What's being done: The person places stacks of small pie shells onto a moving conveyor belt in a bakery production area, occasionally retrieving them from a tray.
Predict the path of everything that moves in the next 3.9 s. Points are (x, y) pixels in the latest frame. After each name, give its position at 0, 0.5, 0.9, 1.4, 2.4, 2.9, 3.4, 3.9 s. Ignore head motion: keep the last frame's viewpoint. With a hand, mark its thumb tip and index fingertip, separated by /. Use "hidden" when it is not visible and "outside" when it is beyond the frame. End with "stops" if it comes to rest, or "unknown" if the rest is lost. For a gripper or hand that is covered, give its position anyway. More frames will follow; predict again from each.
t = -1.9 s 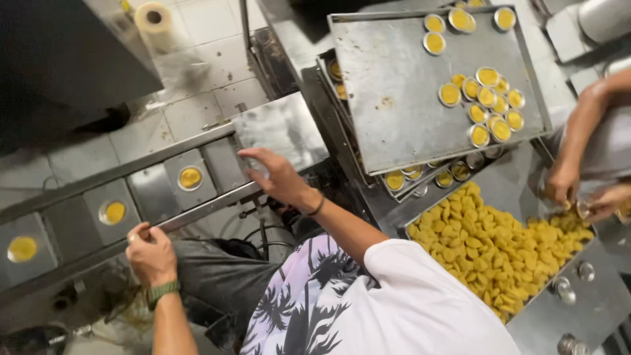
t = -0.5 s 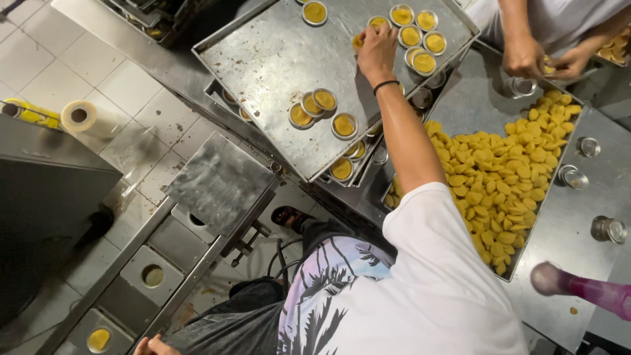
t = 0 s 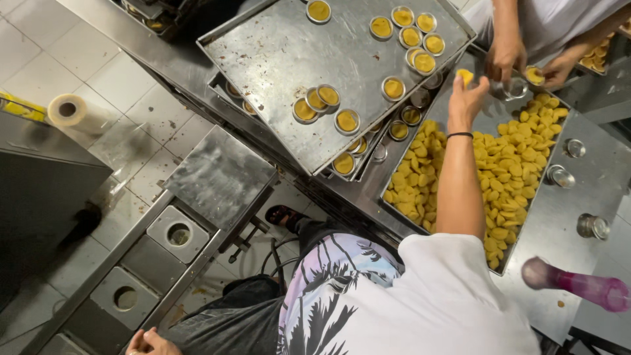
yellow dough piece: (464, 76) (469, 116) (469, 116) (469, 116) hidden hidden hidden hidden
stack of pie shells in small tins: (393, 89) (387, 88) (360, 102) (322, 96) (306, 94) (289, 108) (192, 228) (154, 250)
right hand: (458, 75)/(472, 71) (373, 101)/(385, 80) (351, 117)/(358, 94) (324, 117)/(310, 87) (307, 115)/(295, 90) (289, 132)/(282, 105) (189, 221)/(175, 219) (176, 259)/(135, 256)

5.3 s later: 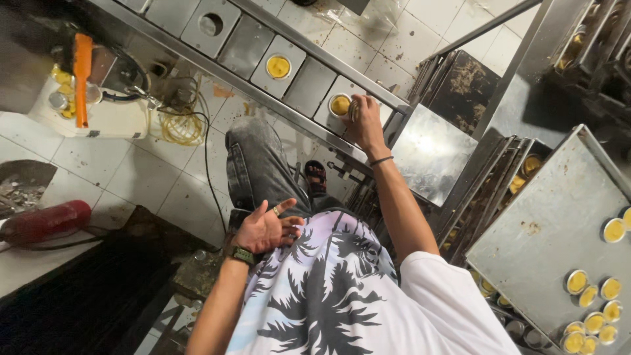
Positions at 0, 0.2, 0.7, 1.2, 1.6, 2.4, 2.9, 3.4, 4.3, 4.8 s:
stack of pie shells in small tins: (353, 110) (350, 122) (368, 118) (356, 106) (365, 117) (369, 115) (376, 125) hidden hidden hidden
small metal ring: (278, 209) (277, 212) (282, 211) (283, 211) (282, 211) (283, 211) (285, 209) (307, 210) (332, 215) (364, 193)
left hand: (265, 207)/(296, 207) (266, 206)/(297, 206) (269, 205)/(305, 210) (271, 206)/(304, 205) (270, 207)/(303, 205) (272, 205)/(304, 203) (272, 205)/(305, 203) (277, 201)/(331, 207) (318, 209)/(355, 217) (323, 219)/(316, 190)
right hand: (342, 127)/(351, 97) (346, 140)/(350, 109) (362, 132)/(372, 109) (344, 125)/(346, 98) (355, 134)/(365, 113) (356, 129)/(365, 104) (370, 141)/(374, 119) (310, 221)/(303, 206) (327, 226)/(326, 213) (361, 206)/(357, 194)

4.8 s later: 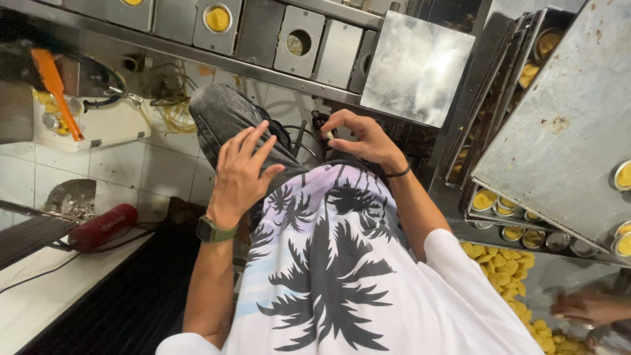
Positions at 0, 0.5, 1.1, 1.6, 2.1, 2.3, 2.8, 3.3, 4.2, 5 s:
small metal ring: (329, 135) (372, 142) (367, 169) (374, 193) (364, 184) (363, 187) (364, 184) (357, 189) hidden hidden
left hand: (288, 175)/(277, 146) (335, 172)/(320, 161) (360, 243)/(350, 249) (353, 193)/(355, 184) (352, 205)/(353, 208) (346, 210)/(342, 208) (350, 190)/(356, 185) (349, 190)/(349, 189) (347, 193)/(346, 189) (333, 137)/(326, 132)
right hand: (329, 151)/(323, 138) (379, 146)/(362, 146) (369, 174)/(368, 171) (377, 198)/(376, 195) (365, 191)/(368, 188) (365, 193)/(367, 189) (366, 194)/(368, 189) (361, 197)/(362, 195) (357, 193)/(356, 194) (433, 155)/(429, 168)

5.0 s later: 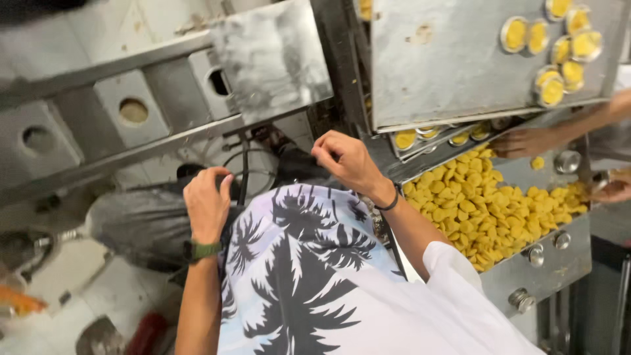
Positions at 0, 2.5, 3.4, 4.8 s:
left hand: (236, 186)/(228, 185) (220, 175)/(224, 175) (221, 178)/(221, 180) (211, 193)/(214, 188)
right hand: (317, 154)/(323, 166) outside outside outside

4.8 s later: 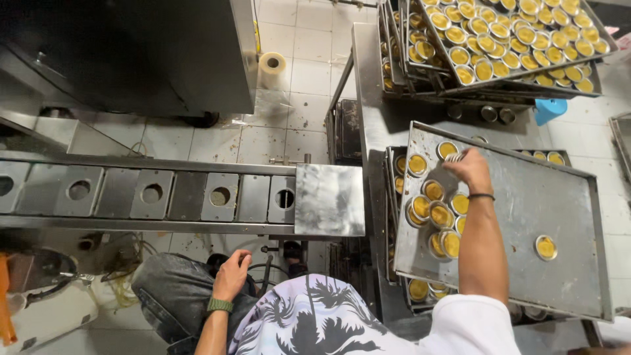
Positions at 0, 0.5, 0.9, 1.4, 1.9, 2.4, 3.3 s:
stack of pie shells in small tins: (454, 160) (446, 159) (389, 192) (266, 205) (244, 198) (258, 205) (259, 206)
left hand: (249, 264)/(251, 262) (246, 263)/(250, 260) (220, 256)/(226, 250) (190, 256)/(211, 245) (187, 252)/(207, 241) stops
right hand: (442, 170)/(465, 160) (428, 171)/(443, 151) (369, 207)/(389, 184) (268, 223)/(261, 199) (242, 213)/(235, 186) (260, 222)/(254, 197) (260, 223)/(257, 197)

